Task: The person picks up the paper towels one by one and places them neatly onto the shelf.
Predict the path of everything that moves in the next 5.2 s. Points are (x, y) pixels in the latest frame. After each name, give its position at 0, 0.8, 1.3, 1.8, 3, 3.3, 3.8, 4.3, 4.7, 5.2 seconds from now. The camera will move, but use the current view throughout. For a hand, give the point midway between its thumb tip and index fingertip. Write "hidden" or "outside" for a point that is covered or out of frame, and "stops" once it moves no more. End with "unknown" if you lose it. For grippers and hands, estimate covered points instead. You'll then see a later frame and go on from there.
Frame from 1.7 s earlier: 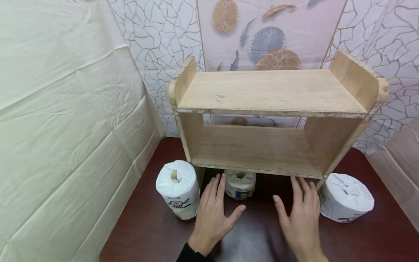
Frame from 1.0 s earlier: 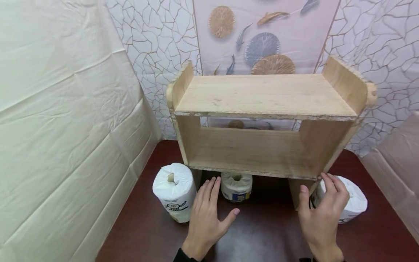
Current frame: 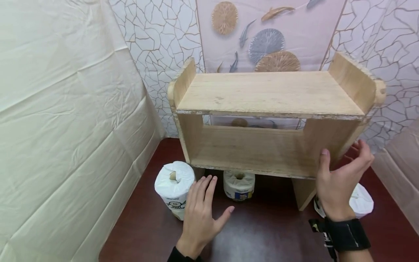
white toilet paper roll with black cartoon print: (175, 186) (175, 186) (175, 186) (175, 186) (178, 184) (178, 185) (178, 185) (178, 185) (177, 182) (177, 177)
left hand: (228, 191) (209, 183) (198, 180) (190, 182) (186, 185) (185, 188) (190, 181) (183, 174) (181, 172) (182, 165)
right hand: (343, 143) (343, 130) (342, 131) stops

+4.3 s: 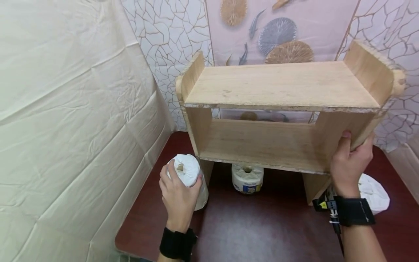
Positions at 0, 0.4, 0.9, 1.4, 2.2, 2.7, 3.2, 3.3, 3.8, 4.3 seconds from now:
white toilet paper roll with black cartoon print: (187, 178) (185, 175) (185, 170) (186, 162) (187, 141) (193, 132) (199, 107) (201, 102) (205, 63) (211, 63)
left hand: (192, 168) (190, 165) (191, 159) (196, 158) (198, 140) (203, 125) (205, 92) (206, 87) (209, 45) (217, 48)

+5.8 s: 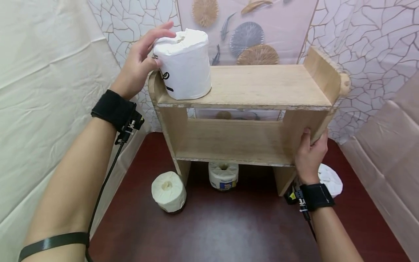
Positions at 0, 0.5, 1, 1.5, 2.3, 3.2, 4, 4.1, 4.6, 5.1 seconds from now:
left hand: (175, 50) (174, 55) (178, 53) (187, 54) (190, 50) (192, 51) (192, 52) (193, 52) (193, 47) (190, 45)

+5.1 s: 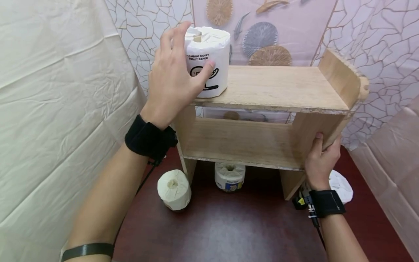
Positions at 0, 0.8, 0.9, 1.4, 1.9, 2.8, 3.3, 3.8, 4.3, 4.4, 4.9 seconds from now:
left hand: (206, 43) (201, 60) (200, 62) (199, 72) (197, 82) (185, 95) (182, 108) (183, 120) (187, 133) (186, 134) (189, 145)

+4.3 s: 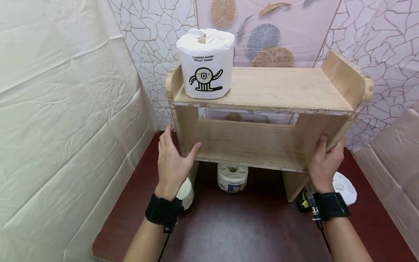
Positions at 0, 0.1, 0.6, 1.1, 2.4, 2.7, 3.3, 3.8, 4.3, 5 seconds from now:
left hand: (190, 134) (190, 135) (192, 146) (190, 154) (191, 181) (190, 186) (188, 193) (187, 195) (185, 195) (184, 198)

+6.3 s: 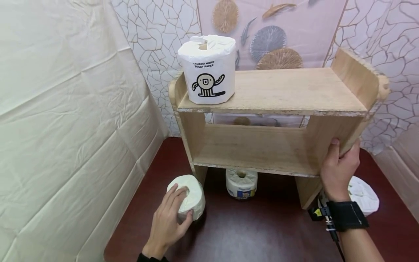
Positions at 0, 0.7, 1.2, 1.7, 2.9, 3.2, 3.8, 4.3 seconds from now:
small cream toilet paper roll: (186, 198) (190, 196) (192, 193) (195, 186) (207, 170) (209, 167) (214, 152) (212, 143)
left hand: (193, 201) (196, 200) (198, 197) (201, 191) (213, 175) (214, 173) (220, 155) (219, 146)

